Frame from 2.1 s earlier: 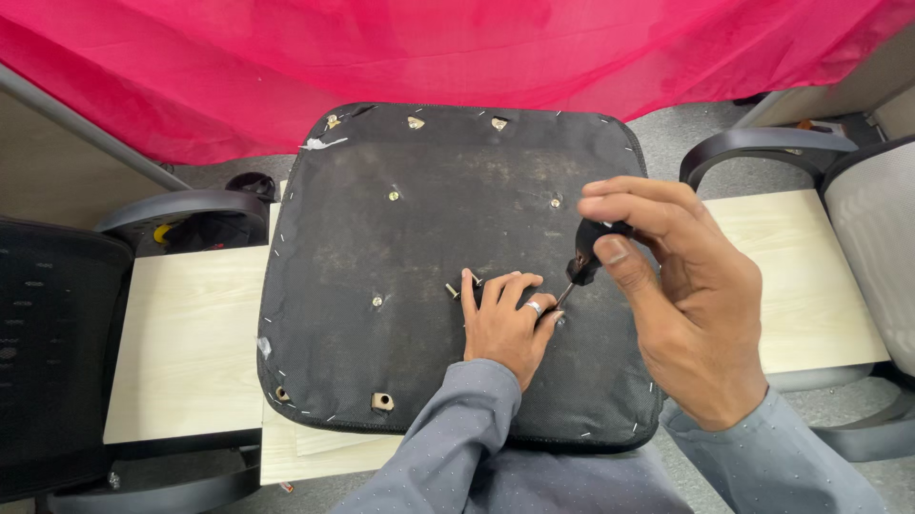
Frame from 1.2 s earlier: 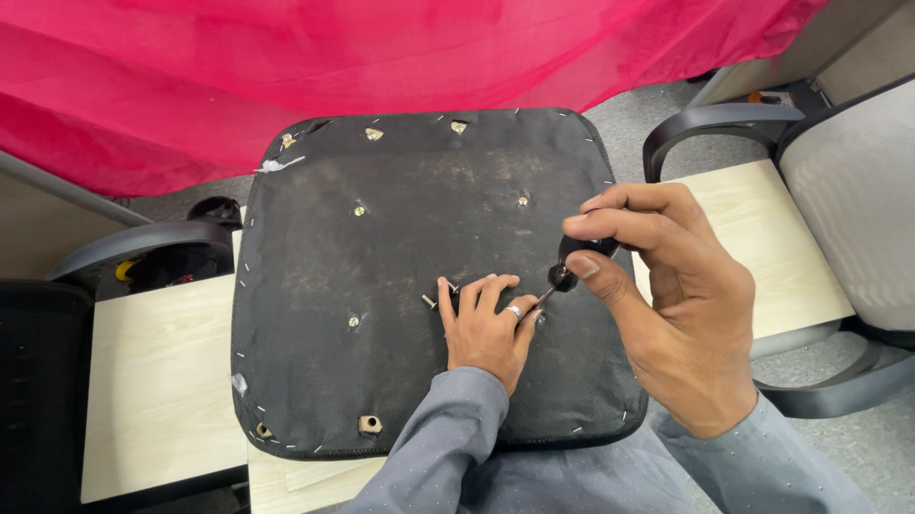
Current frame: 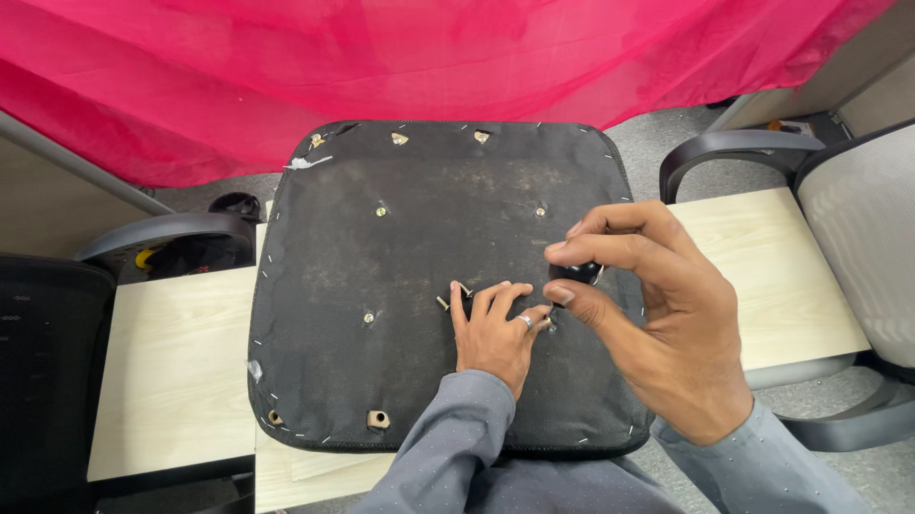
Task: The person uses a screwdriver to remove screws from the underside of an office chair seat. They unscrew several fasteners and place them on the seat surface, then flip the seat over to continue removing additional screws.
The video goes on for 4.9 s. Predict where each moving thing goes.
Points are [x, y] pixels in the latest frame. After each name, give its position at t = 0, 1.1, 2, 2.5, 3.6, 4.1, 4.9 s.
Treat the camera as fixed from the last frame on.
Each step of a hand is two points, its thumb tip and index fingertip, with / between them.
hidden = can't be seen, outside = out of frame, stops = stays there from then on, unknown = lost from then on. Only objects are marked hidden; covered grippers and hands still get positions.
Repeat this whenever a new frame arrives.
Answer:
black-handled screwdriver: [570, 277] [595, 263] [590, 279] [587, 282] [584, 272] [622, 258] [622, 267]
silver screw: [549, 320] [564, 324] [569, 320] [570, 321] [568, 320] [553, 324] [557, 324]
left hand: [539, 327]/[545, 312] [545, 325]/[544, 310] [552, 327]/[546, 311] [551, 328]/[544, 313] [550, 328]/[543, 311] [555, 333]/[542, 321] [559, 335]/[541, 325]
right hand: [553, 301]/[557, 255] [596, 255]/[597, 207] [571, 288]/[578, 251] [559, 303]/[570, 259] [564, 290]/[567, 247] [638, 245]/[653, 201] [628, 257]/[643, 217]

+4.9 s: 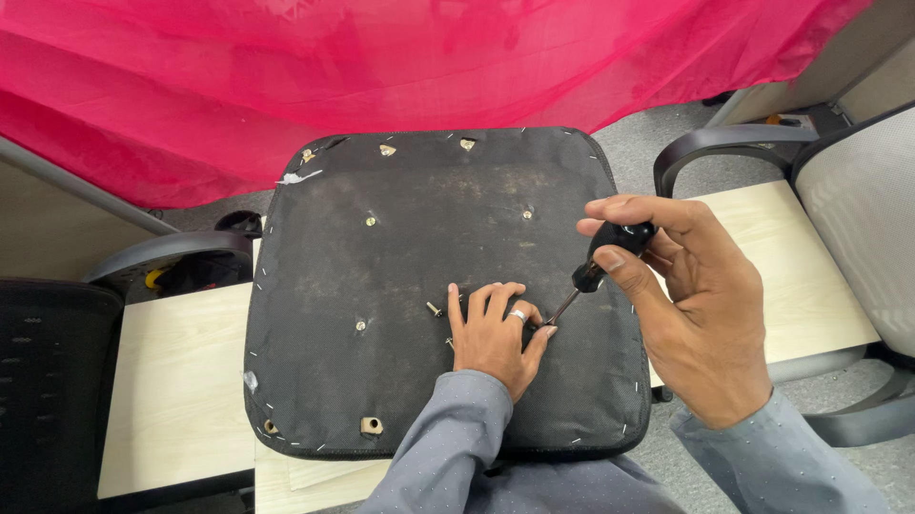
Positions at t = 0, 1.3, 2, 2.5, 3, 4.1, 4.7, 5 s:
black-handled screwdriver: [598, 266] [598, 270] [632, 255] stops
left hand: [552, 335]/[534, 325] [555, 334]/[535, 320] [538, 323]/[536, 315] [539, 322]/[529, 313] [534, 322]/[524, 316] [535, 324]/[538, 317] [529, 327]/[526, 300] [532, 327]/[533, 320]
right hand: [603, 256]/[615, 216] [601, 263]/[609, 221] [636, 249]/[685, 184] [639, 250]/[689, 187] stops

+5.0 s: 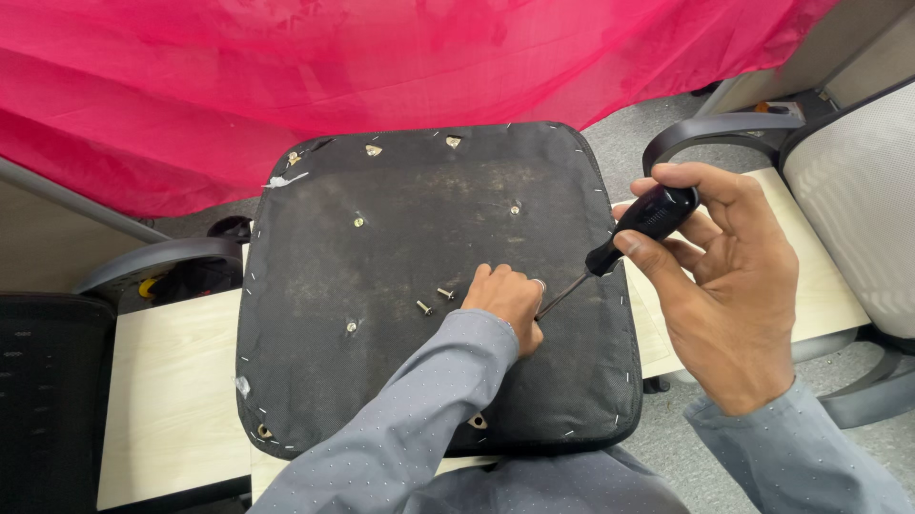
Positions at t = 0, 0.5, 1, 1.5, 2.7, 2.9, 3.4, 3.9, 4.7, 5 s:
black-handled screwdriver: [616, 247] [609, 240] [620, 241] [615, 243] [588, 253] [575, 261] [541, 258] [394, 264] [285, 300] [283, 305]
silver screw: hidden hidden [509, 315] [433, 323] hidden hidden hidden hidden hidden hidden
left hand: [524, 322]/[524, 316] [515, 325]/[520, 316] [517, 328]/[508, 321] [434, 344]/[426, 337] [494, 344]/[483, 298] [502, 352]/[496, 307] [525, 372]/[502, 309] [393, 373]/[345, 313] [343, 377]/[314, 342] [342, 379]/[314, 345]
right hand: [626, 243]/[663, 176] [623, 237]/[661, 169] [631, 229]/[671, 159] [629, 238]/[669, 173] [600, 255]/[628, 187] [583, 270]/[603, 200] [553, 272]/[563, 197] [407, 272]/[426, 184] [300, 309]/[285, 243] [298, 314]/[281, 248]

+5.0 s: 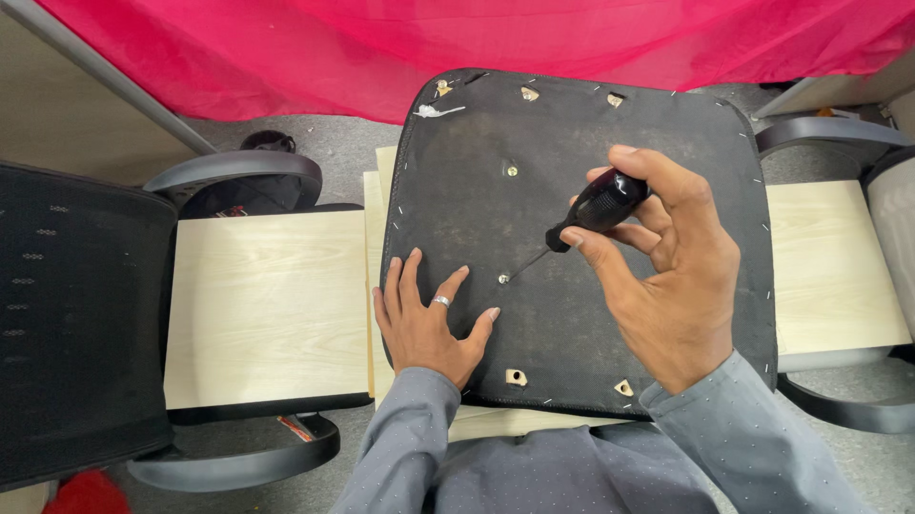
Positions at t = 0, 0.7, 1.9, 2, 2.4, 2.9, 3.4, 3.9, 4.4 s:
black-handled screwdriver: [576, 224] [586, 217] [550, 215] [555, 214] [557, 201] [543, 189] [537, 192] [548, 201] [543, 206]
left hand: [493, 317]/[465, 278] [519, 283]/[508, 273] [516, 281]/[507, 270] [517, 282]/[508, 273] [514, 282]/[506, 274] [509, 280]/[504, 271] [509, 279]/[502, 271] [514, 276]/[505, 269] [516, 277]/[506, 268]
right hand: [574, 237]/[620, 158] [573, 212]/[644, 140] [536, 212]/[548, 152] [542, 198]/[548, 147] [555, 186]/[562, 132] [530, 166]/[547, 105] [523, 174]/[536, 117] [551, 179]/[541, 116] [547, 182]/[544, 134]

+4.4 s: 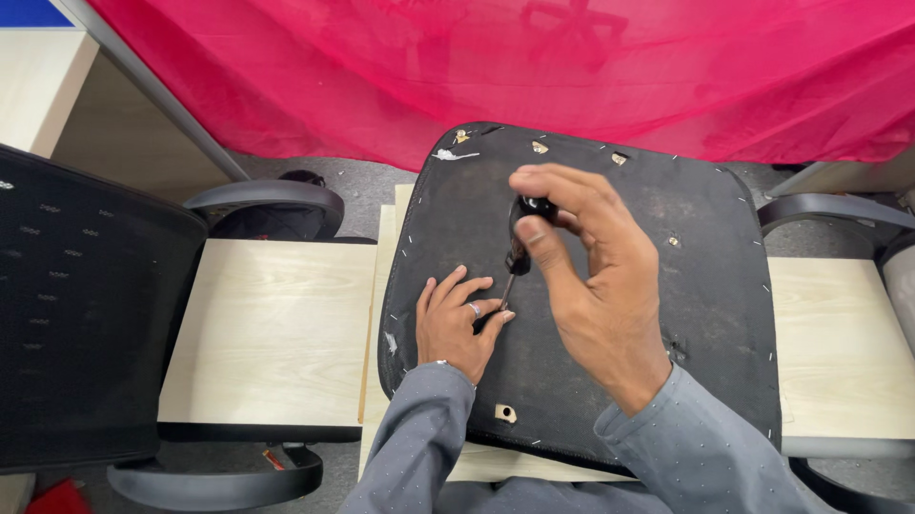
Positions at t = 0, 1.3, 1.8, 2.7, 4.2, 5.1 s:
black-handled screwdriver: [522, 248] [517, 284] [513, 272] [538, 277] [509, 279] [516, 272]
silver screw: [503, 307] [507, 335] [504, 324] [508, 321] [494, 336] [505, 326]
left hand: [510, 315]/[501, 305] [503, 320]/[496, 308] [499, 319]/[495, 307] [490, 322]/[494, 308] stops
right hand: [526, 227]/[524, 186] [500, 269]/[506, 237] [519, 252]/[509, 214] [522, 253]/[536, 226] [515, 264]/[507, 228] [526, 268]/[515, 224]

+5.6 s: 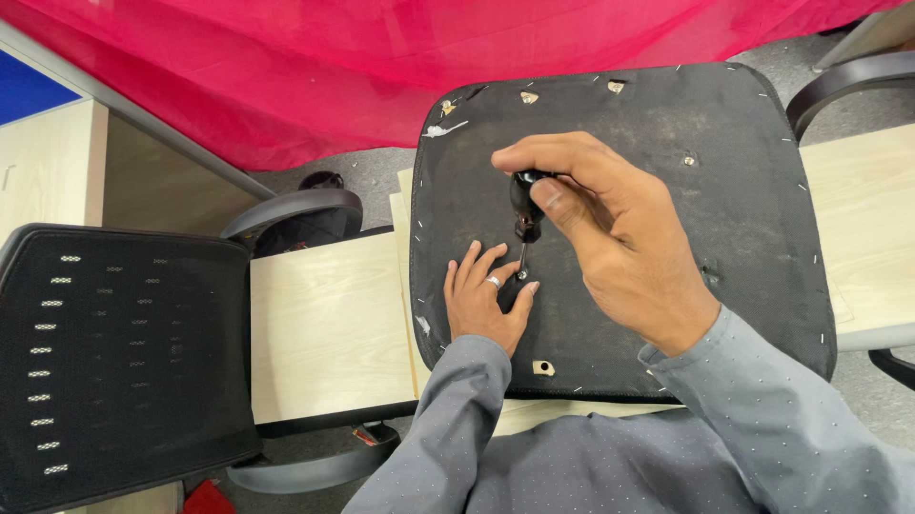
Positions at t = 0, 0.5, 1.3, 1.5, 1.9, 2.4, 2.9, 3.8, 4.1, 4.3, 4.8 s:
black-handled screwdriver: [528, 217] [537, 203] [531, 217] [529, 205] [527, 204] [523, 209] [519, 214] [527, 209] [522, 220] [514, 209] [506, 217]
left hand: [533, 287]/[518, 269] [532, 292]/[519, 273] [548, 300]/[513, 263] [546, 300]/[512, 264] [526, 288]/[518, 280] stops
right hand: [541, 196]/[514, 170] [553, 180]/[525, 145] [515, 206]/[507, 170] [547, 183]/[519, 147] [531, 186]/[510, 149] [539, 185]/[507, 153] [533, 188]/[509, 164] [542, 189]/[516, 156] [506, 210]/[502, 177] [519, 186]/[494, 152] [500, 206]/[489, 176]

